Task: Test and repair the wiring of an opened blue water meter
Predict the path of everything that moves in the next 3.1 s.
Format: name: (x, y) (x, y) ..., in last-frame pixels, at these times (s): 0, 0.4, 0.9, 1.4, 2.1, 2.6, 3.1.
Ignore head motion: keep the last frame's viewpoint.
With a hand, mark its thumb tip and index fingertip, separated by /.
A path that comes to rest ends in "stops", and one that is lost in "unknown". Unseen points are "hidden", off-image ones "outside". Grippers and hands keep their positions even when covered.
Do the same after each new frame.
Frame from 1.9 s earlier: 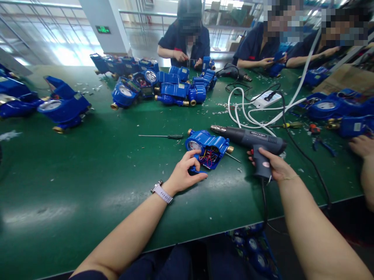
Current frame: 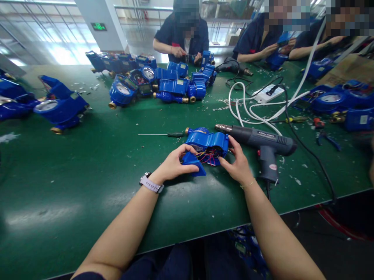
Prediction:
opened blue water meter: (207, 144) (206, 144) (205, 146) (205, 146) (205, 146) (205, 146) (205, 154)
small blue wired meter cover: (193, 163) (196, 169) (194, 172) (196, 178) (193, 176) (195, 177) (195, 189)
left hand: (200, 170)/(195, 155) (201, 170)/(195, 159) (200, 179)/(197, 157) (200, 192)/(200, 153) (195, 164)/(196, 157) (201, 172)/(199, 163) (199, 182)/(198, 176)
right hand: (219, 157)/(227, 136) (219, 158)/(228, 137) (223, 170)/(222, 166) (201, 170)/(199, 171) (212, 170)/(207, 161) (209, 172)/(206, 163) (213, 182)/(207, 173)

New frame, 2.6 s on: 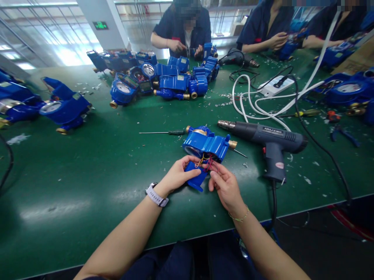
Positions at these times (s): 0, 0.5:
small blue wired meter cover: (196, 176) (196, 189)
left hand: (203, 171)/(201, 162) (200, 181)/(199, 175)
right hand: (210, 171)/(208, 161) (214, 182)/(209, 172)

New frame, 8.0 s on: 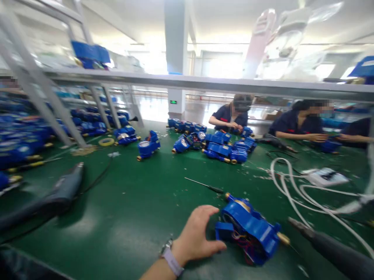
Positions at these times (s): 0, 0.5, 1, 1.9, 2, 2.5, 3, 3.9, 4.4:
small blue wired meter cover: (224, 231) (227, 237) (229, 242) (236, 253) (237, 253) (235, 255) (235, 260) outside outside

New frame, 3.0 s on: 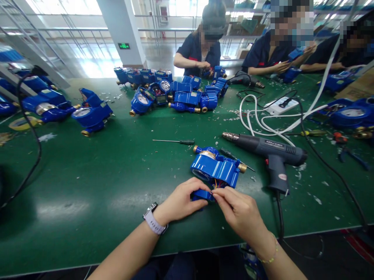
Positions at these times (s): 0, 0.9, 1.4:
small blue wired meter cover: (203, 196) (215, 210) (216, 212)
left hand: (207, 204)/(210, 194) (217, 212)/(213, 198) (220, 213)/(214, 200)
right hand: (217, 194)/(213, 195) (220, 207)/(224, 199) (227, 204)/(225, 203)

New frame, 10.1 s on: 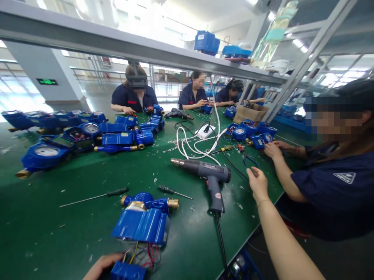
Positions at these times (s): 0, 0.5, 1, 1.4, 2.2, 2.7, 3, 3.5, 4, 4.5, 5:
blue-handled cutting pliers: (248, 160) (246, 158) (258, 170) (213, 251) outside outside outside outside outside outside outside
right hand: (249, 167)/(251, 167) (243, 159)/(249, 159) (258, 161)/(253, 171) (218, 255)/(212, 235) outside/(157, 266) outside/(158, 266) outside/(155, 271) outside/(158, 264) outside/(158, 265) outside/(160, 268) outside/(158, 264)

